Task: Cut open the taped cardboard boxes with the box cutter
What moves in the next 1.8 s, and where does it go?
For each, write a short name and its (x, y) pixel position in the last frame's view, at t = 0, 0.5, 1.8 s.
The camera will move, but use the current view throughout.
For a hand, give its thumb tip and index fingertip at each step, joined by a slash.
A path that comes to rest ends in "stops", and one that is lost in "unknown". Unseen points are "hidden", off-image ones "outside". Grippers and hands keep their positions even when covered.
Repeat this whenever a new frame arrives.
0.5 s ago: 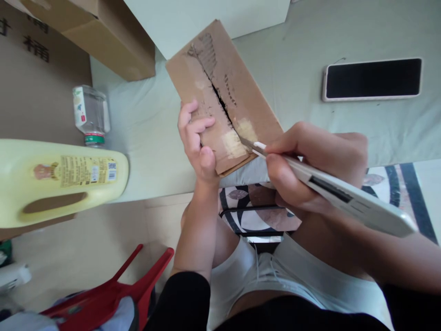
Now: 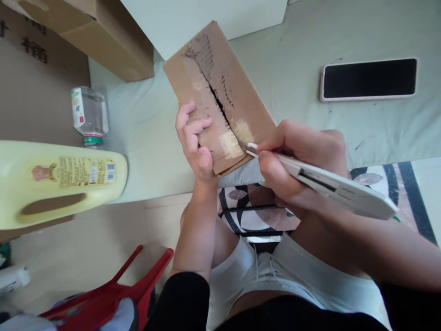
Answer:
white box cutter: (320, 182) (330, 178) (346, 143)
small cardboard box with yellowish tape: hidden (219, 100) (216, 90)
right hand: (267, 157)/(268, 165) (271, 156)/(272, 165) (271, 160)/(267, 154)

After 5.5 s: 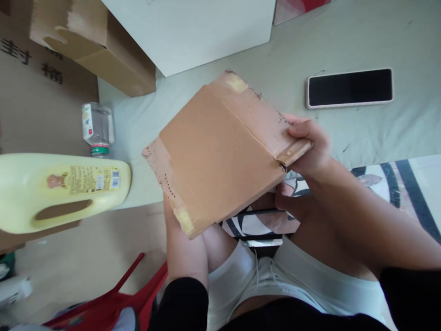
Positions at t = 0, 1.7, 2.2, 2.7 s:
small cardboard box with yellowish tape: (220, 152) (233, 165) (234, 162) (235, 159)
right hand: (284, 125)/(265, 132) (278, 121)/(271, 101) unknown

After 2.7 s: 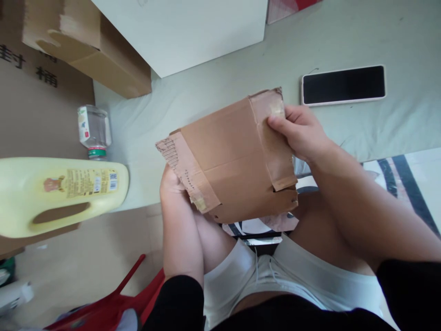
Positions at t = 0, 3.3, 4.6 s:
left hand: (174, 137)/(193, 140) (140, 139)/(151, 142) (106, 155)/(121, 149)
right hand: (268, 113)/(271, 124) outside (239, 175)/(219, 146)

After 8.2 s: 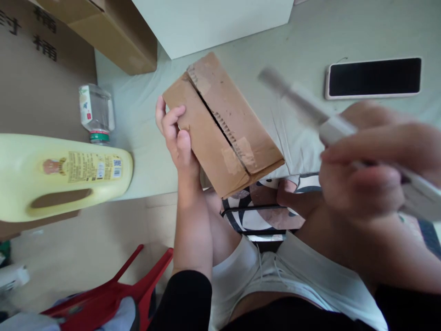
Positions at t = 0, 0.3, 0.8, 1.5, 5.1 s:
white box cutter: (345, 138) (308, 204) (300, 193) (309, 194) hidden
small cardboard box with clear tape: (220, 124) (221, 124) (221, 124) (221, 125) (241, 100)
left hand: (179, 133)/(183, 111) (178, 133)/(184, 112) (178, 134)/(183, 112) (179, 131)/(184, 111) (162, 120)/(189, 127)
right hand: (327, 170)/(315, 159) (258, 196)/(258, 183) (281, 189)/(273, 197) (286, 188)/(279, 200) (300, 143)/(292, 84)

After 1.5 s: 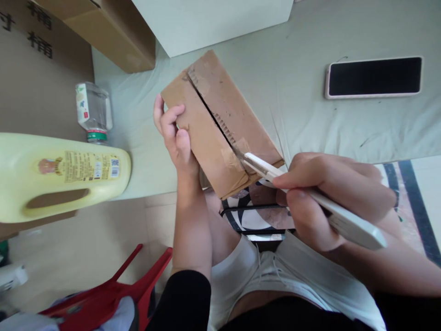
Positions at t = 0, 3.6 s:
small cardboard box with clear tape: (220, 124) (240, 99)
left hand: (177, 131)/(182, 110) (161, 119)/(188, 127)
right hand: (286, 189)/(279, 201) (300, 143)/(292, 83)

